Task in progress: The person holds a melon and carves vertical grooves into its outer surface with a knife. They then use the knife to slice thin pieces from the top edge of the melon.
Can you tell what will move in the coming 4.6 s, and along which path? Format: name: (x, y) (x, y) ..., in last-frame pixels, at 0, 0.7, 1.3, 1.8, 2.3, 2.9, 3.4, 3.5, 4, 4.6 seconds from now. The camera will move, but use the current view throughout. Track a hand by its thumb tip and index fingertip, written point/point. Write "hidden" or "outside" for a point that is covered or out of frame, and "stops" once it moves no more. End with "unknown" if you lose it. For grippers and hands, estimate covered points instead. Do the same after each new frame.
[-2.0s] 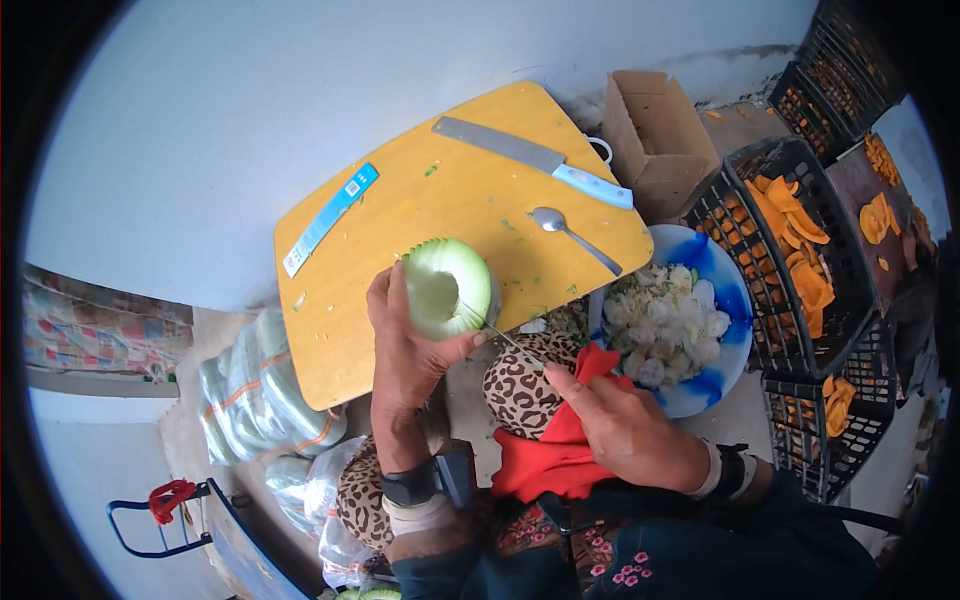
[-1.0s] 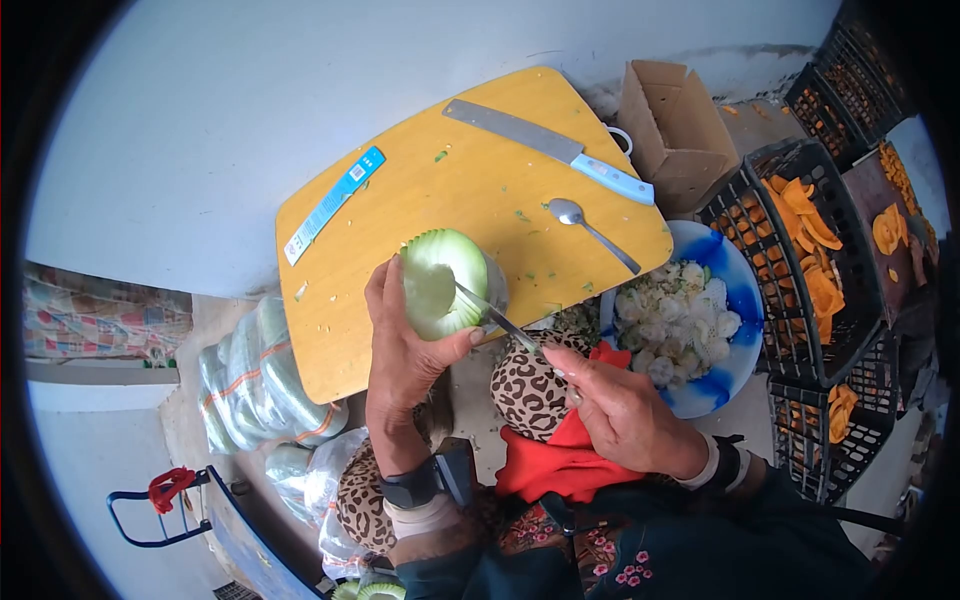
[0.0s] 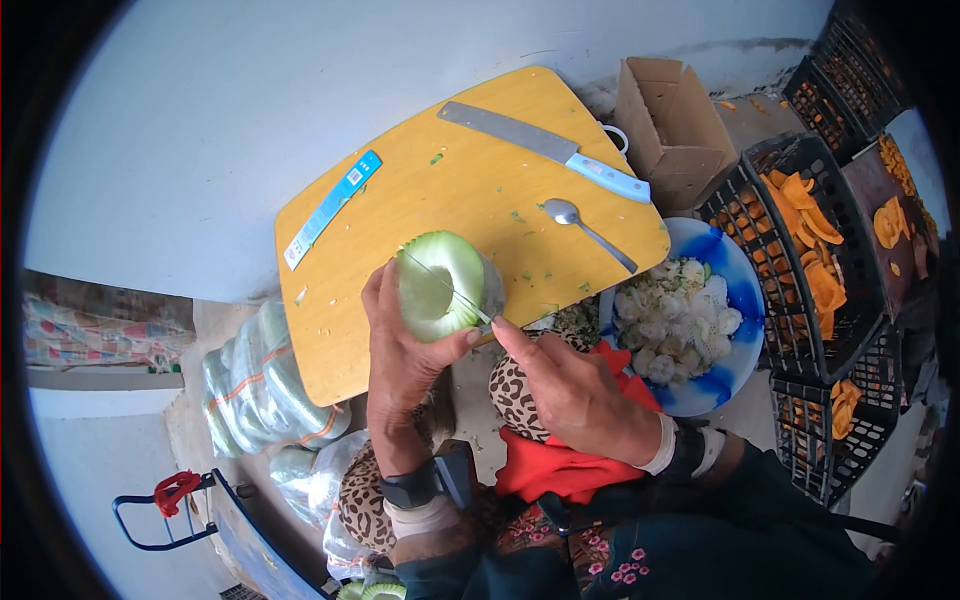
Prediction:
small carving knife: (489, 319) (518, 339) (541, 361) (599, 329) (598, 335) (583, 385) (743, 327) (710, 318) (552, 345) (546, 353)
left hand: (484, 335)/(400, 260) (491, 340)/(405, 257) (489, 341)/(403, 256) (504, 353)/(393, 260) (499, 357)/(381, 283) (609, 399)/(475, 294) (589, 331)/(572, 294) (599, 353)/(610, 322) (410, 311)/(361, 299) (425, 287)/(385, 266)
right hand: (536, 380)/(503, 316) (558, 387)/(530, 332) (579, 396)/(551, 352) (632, 378)/(615, 334) (619, 389)/(610, 332) (634, 436)/(600, 385) (758, 375)/(746, 323) (733, 362)/(716, 310) (600, 387)/(573, 350) (585, 388)/(561, 350)

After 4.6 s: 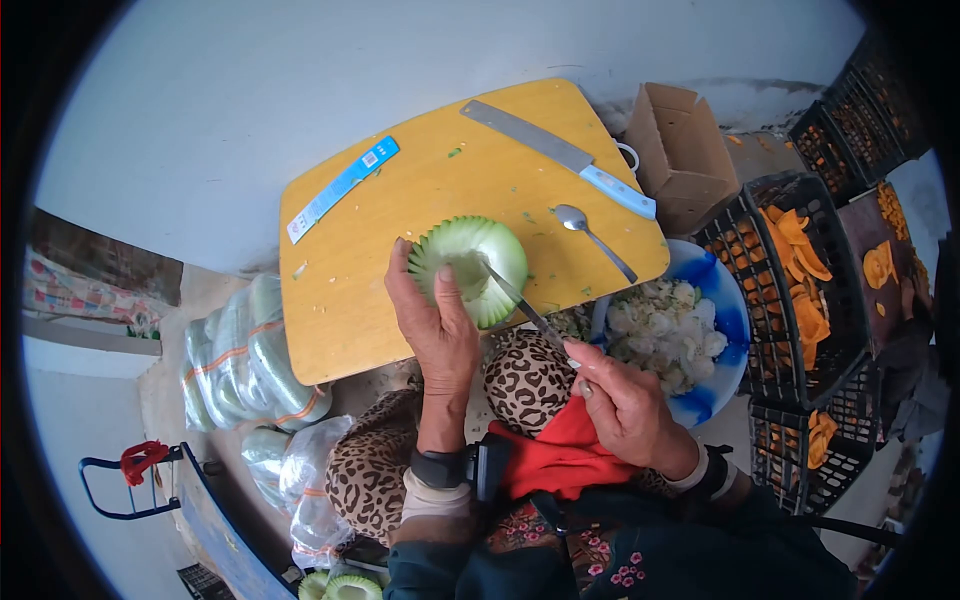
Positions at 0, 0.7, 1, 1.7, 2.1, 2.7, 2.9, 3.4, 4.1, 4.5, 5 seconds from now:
left hand: (441, 268)/(403, 243) (434, 274)/(404, 250) (434, 274)/(405, 252) (436, 275)/(403, 252) (437, 276)/(403, 253) (442, 281)/(402, 258) (440, 281)/(402, 259) (521, 348)/(424, 233) (498, 340)/(441, 229) (494, 339)/(431, 233) (493, 335)/(432, 230)
right hand: (587, 382)/(571, 341) (586, 397)/(566, 352) (584, 402)/(566, 356) (585, 403)/(568, 357) (586, 405)/(567, 357) (574, 407)/(554, 348) (571, 402)/(550, 340) (575, 395)/(554, 336) (571, 403)/(549, 335) (592, 417)/(565, 356) (579, 402)/(552, 334)

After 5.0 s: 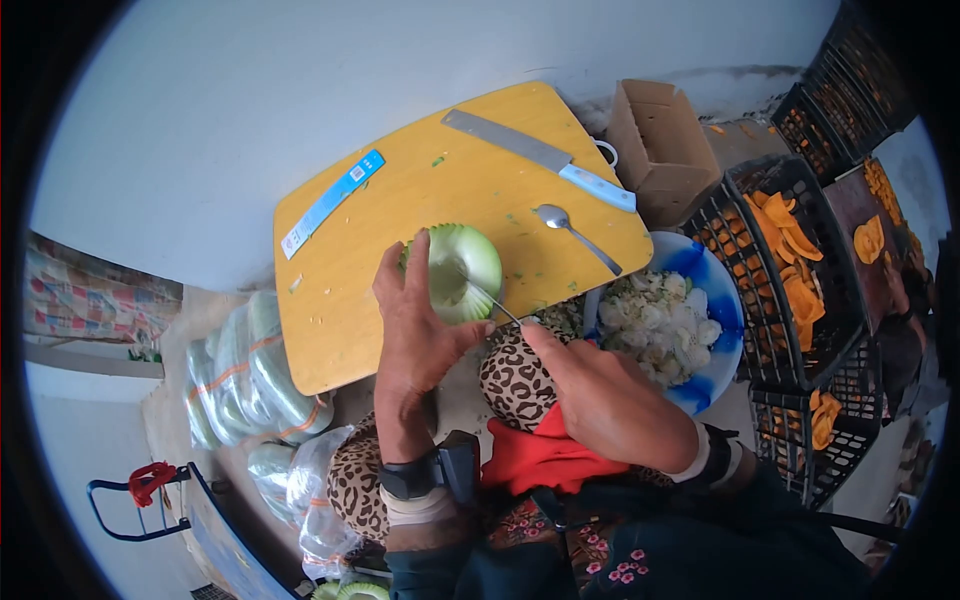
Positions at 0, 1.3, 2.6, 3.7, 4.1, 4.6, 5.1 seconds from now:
small carving knife: (525, 327) (523, 327) (527, 331) (541, 331) (545, 339) (523, 326) (517, 331)
left hand: (483, 332)/(417, 236) (466, 331)/(393, 244) (469, 331)/(391, 242) (467, 337)/(401, 241) stops
right hand: (567, 390)/(536, 326) (558, 369)/(531, 318) (559, 369)/(535, 320) (582, 357)/(548, 316) (586, 372)/(554, 326) (562, 376)/(537, 321) (547, 360)/(522, 314)

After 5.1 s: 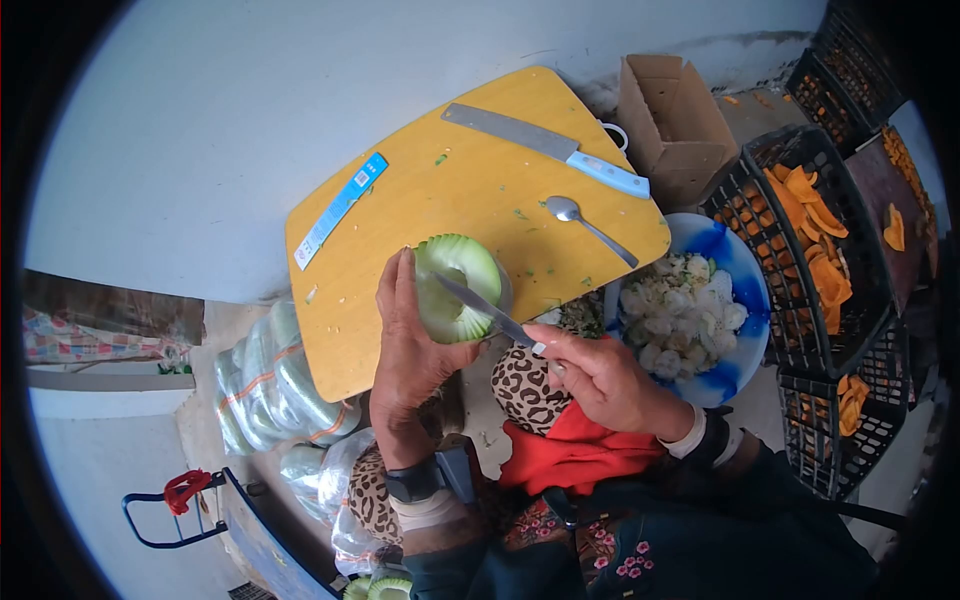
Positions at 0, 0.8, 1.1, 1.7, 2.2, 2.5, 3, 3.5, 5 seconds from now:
small carving knife: (525, 339) (552, 349) (554, 352) (541, 347) (567, 341) (550, 346) (549, 350) (550, 351) (559, 325)
left hand: (476, 344)/(406, 252) (490, 340)/(404, 254) (485, 340)/(406, 255) (487, 340)/(405, 253) (494, 342)/(409, 254) stops
right hand: (558, 367)/(529, 322) (589, 377)/(561, 338) (593, 385)/(564, 345) (571, 380)/(543, 337) (606, 375)/(581, 330) (591, 389)/(563, 341) (588, 397)/(563, 345) (592, 403)/(564, 348) (591, 365)/(567, 321)

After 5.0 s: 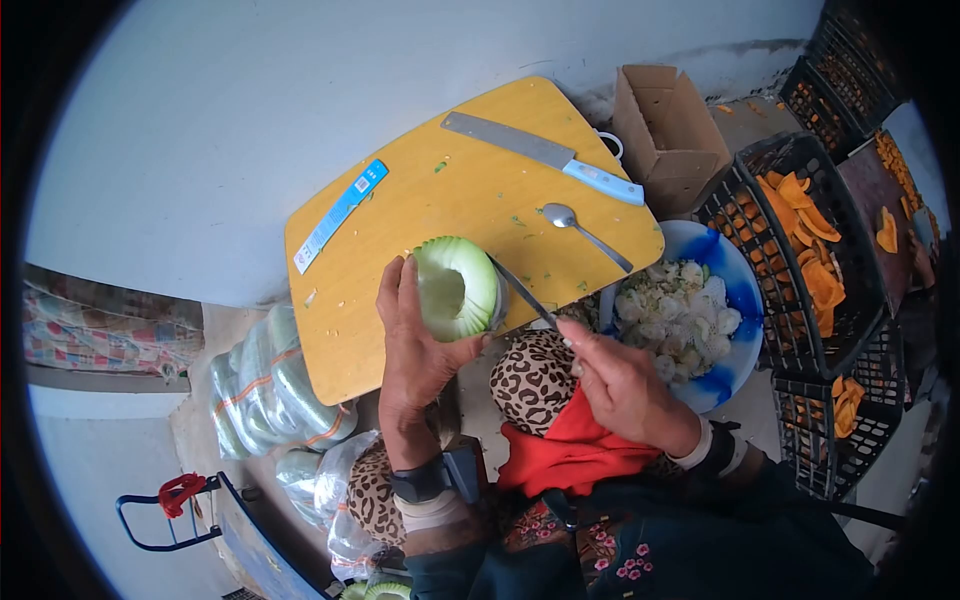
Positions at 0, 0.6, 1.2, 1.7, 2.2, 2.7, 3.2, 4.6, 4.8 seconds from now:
small carving knife: (557, 325) (542, 350) (542, 352) (569, 338) (550, 349) (551, 352) (552, 389) (550, 350) (559, 361)
right hand: (588, 365)/(565, 322) (585, 391)/(559, 349) (577, 382)/(552, 342) (603, 373)/(576, 329) (590, 381)/(562, 345) (589, 383)/(560, 347) (594, 407)/(554, 378) (584, 379)/(552, 342) (601, 382)/(562, 352)

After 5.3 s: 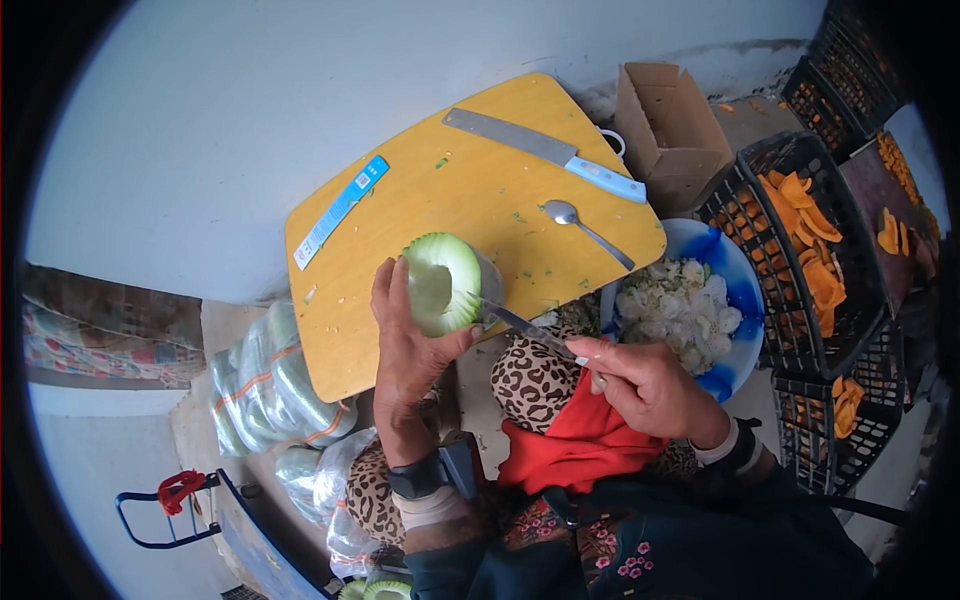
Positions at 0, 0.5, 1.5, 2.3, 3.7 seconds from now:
small carving knife: (564, 349) (554, 355) (595, 306) (540, 348) (537, 351)
right hand: (602, 379)/(571, 338) (594, 380)/(557, 346) (625, 357)/(611, 306) (577, 388)/(551, 346) (584, 396)/(549, 352)

